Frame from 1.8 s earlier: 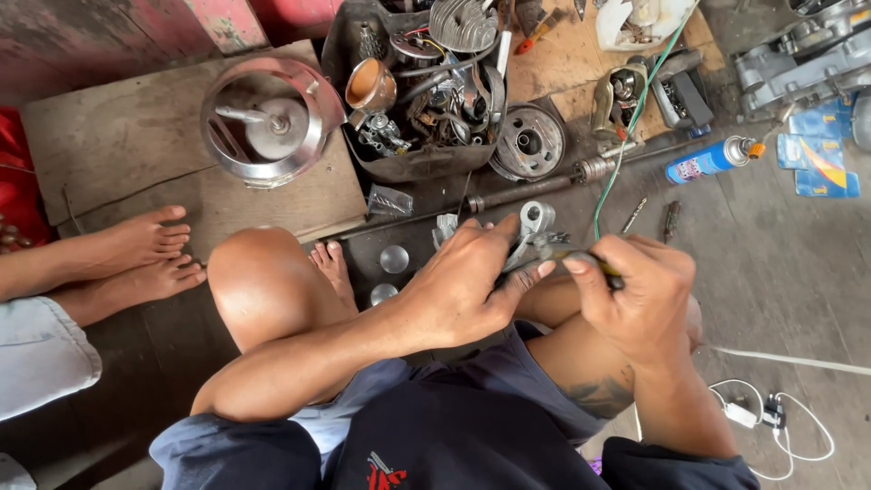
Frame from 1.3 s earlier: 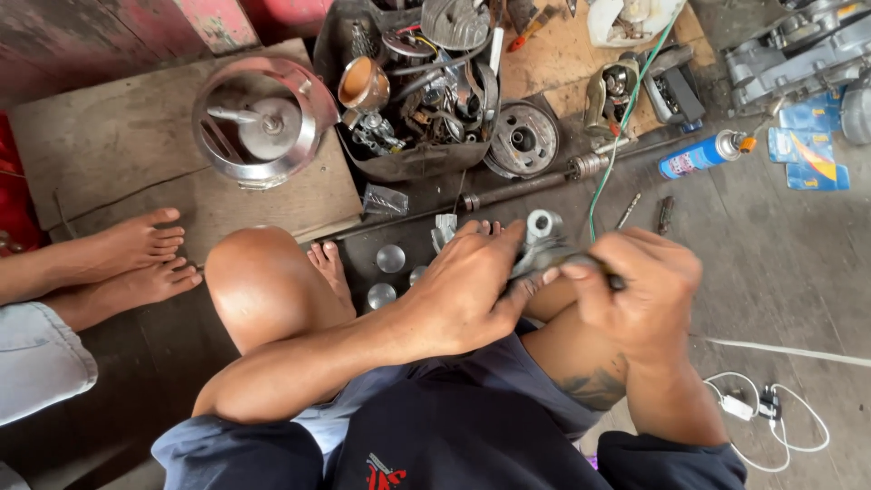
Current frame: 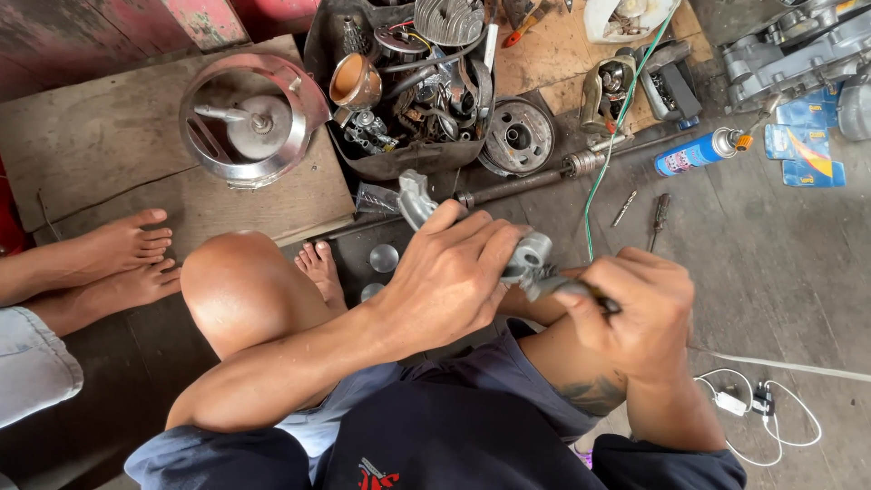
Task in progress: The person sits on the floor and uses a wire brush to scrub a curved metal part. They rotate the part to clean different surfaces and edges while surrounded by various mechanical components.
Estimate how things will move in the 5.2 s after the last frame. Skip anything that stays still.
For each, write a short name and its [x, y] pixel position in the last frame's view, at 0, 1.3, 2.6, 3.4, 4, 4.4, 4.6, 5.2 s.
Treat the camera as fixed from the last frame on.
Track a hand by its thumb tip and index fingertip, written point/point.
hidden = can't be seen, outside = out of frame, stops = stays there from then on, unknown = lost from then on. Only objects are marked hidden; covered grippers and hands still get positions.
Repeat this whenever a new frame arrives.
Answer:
curved gray metal clutch shoe: [509, 248] [407, 249] [495, 252] [499, 265] [495, 260] [491, 252] [487, 261] [488, 242]
yellow-handled wire brush: [582, 290] [562, 246] [664, 226] [607, 250] [636, 261] [561, 268] [554, 267] [582, 259]
left hand: [494, 261]/[517, 239] [468, 241]/[479, 208] [543, 279]/[541, 251] [530, 283]/[548, 227] [521, 277]/[546, 221] [522, 256]/[536, 221] [496, 207]/[530, 218] [520, 215]/[522, 215]
right hand: [558, 293]/[571, 288] [558, 238]/[587, 271] [678, 227]/[646, 266] [609, 245]/[640, 290] [634, 262]/[635, 286] [557, 259]/[596, 294] [539, 254]/[580, 288] [584, 259]/[583, 276]

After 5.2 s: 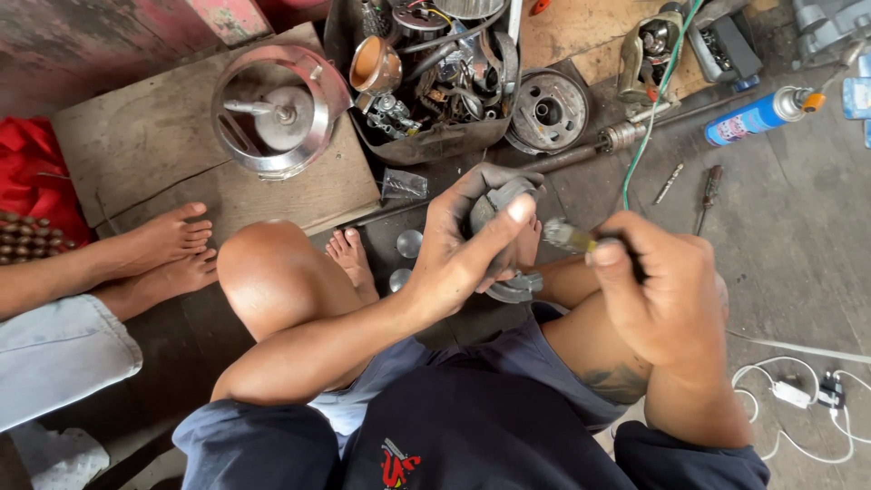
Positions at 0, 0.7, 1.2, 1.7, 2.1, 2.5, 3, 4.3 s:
curved gray metal clutch shoe: [493, 231] [453, 228] [450, 227] [462, 227] [460, 222] [447, 217] [456, 226] [405, 223]
yellow-handled wire brush: [599, 246] [502, 263] [504, 260] [499, 265] [497, 256] [496, 252] [506, 259] [521, 270]
left hand: [523, 203]/[530, 202] [434, 196]/[466, 159] [422, 172]/[451, 150] [431, 199]/[455, 166] [432, 174]/[460, 155] [426, 159]/[447, 141] [467, 153]/[498, 151] [391, 142]/[457, 116]
right hand: [599, 247]/[602, 263] [526, 283]/[516, 277] [531, 287]/[515, 276] [529, 284]/[514, 281] [534, 277]/[514, 266] [526, 277]/[508, 263] [539, 271]/[522, 266] [622, 275]/[525, 265]

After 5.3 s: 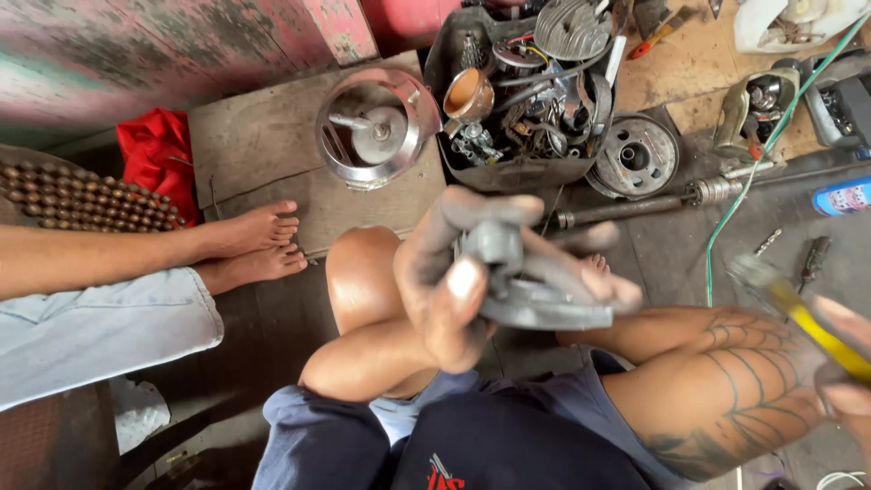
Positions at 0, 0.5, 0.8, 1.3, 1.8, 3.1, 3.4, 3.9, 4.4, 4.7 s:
curved gray metal clutch shoe: [514, 291] [515, 312] [521, 286] [523, 266] [518, 286] [542, 150] [541, 154] [577, 172] [587, 179] [580, 171]
yellow-handled wire brush: [811, 324] [695, 359] [642, 325] [656, 328] [725, 267] [632, 315] [622, 307] [629, 314] [646, 324] [631, 319]
left hand: [476, 267]/[530, 220] [510, 356]/[567, 261] [524, 324]/[553, 242] [538, 280]/[552, 214] [520, 304]/[535, 235] [552, 166]/[525, 222] [551, 175]/[588, 183] [595, 191]/[588, 230] [602, 207]/[614, 237] [593, 194]/[642, 174]
right hand: [822, 384]/[822, 305] [688, 371]/[652, 365] [709, 371]/[679, 346] [737, 335]/[669, 312] [771, 281]/[731, 252] [649, 337]/[657, 315] [635, 321]/[642, 326] [660, 342]/[652, 334] [675, 341]/[665, 334] [663, 348]/[657, 342]

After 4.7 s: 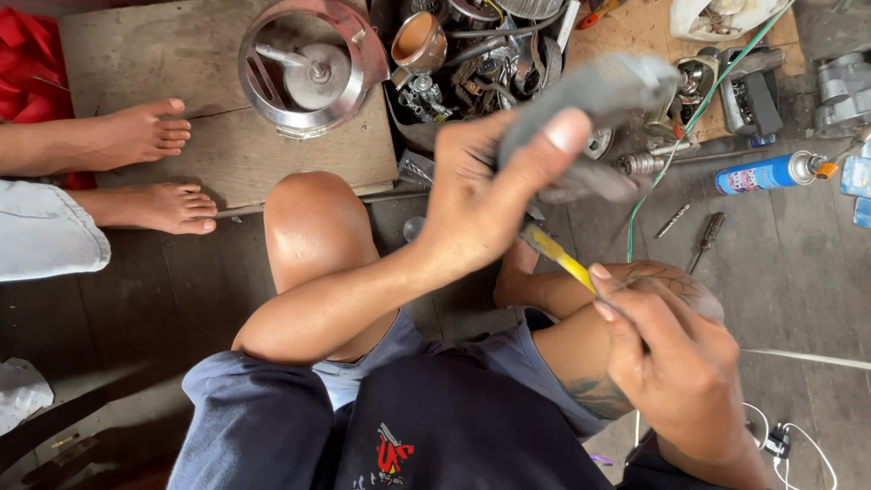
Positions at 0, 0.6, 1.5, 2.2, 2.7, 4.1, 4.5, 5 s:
curved gray metal clutch shoe: [558, 109] [566, 120] [536, 96] [504, 94] [560, 101] [555, 169] [550, 172] [546, 168]
yellow-handled wire brush: [582, 276] [644, 337] [636, 303] [644, 295] [607, 300] [609, 311] stops
left hand: [575, 131]/[617, 119] [561, 153]/[617, 171] [518, 94]/[587, 63] [497, 50]/[584, 77] [555, 122]/[603, 168] [581, 121]/[630, 157] [578, 118]/[618, 158] [563, 116]/[609, 154]
right hand: [612, 304]/[605, 298] [671, 344]/[670, 337] [662, 318]/[661, 311] [673, 307]/[663, 301] [654, 302]/[630, 310] [635, 325]/[632, 330] [648, 328]/[638, 328] [649, 332]/[638, 333]

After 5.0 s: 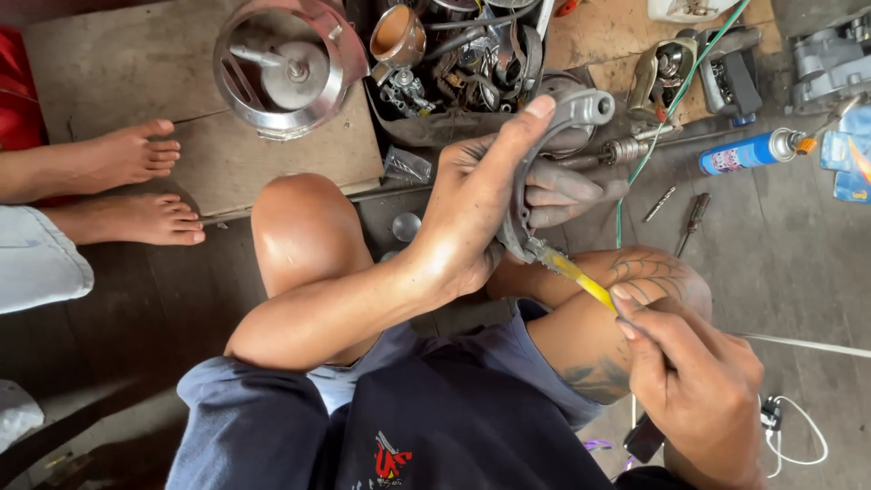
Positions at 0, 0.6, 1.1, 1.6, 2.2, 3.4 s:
curved gray metal clutch shoe: [528, 158] [543, 171] [545, 172] [554, 172] [554, 145] [526, 131]
yellow-handled wire brush: [604, 297] [628, 314] [605, 311] [651, 330] [589, 303] [608, 283]
left hand: [542, 104]/[590, 140] [570, 118]/[602, 207] [568, 125]/[601, 201] [577, 128]/[601, 244] [584, 146]/[634, 154] [515, 112]/[581, 159]
right hand: [639, 316]/[628, 318] [670, 325]/[661, 337] [642, 331]/[627, 329] [684, 334]/[677, 339] [623, 320]/[609, 317] [629, 303]/[630, 295]

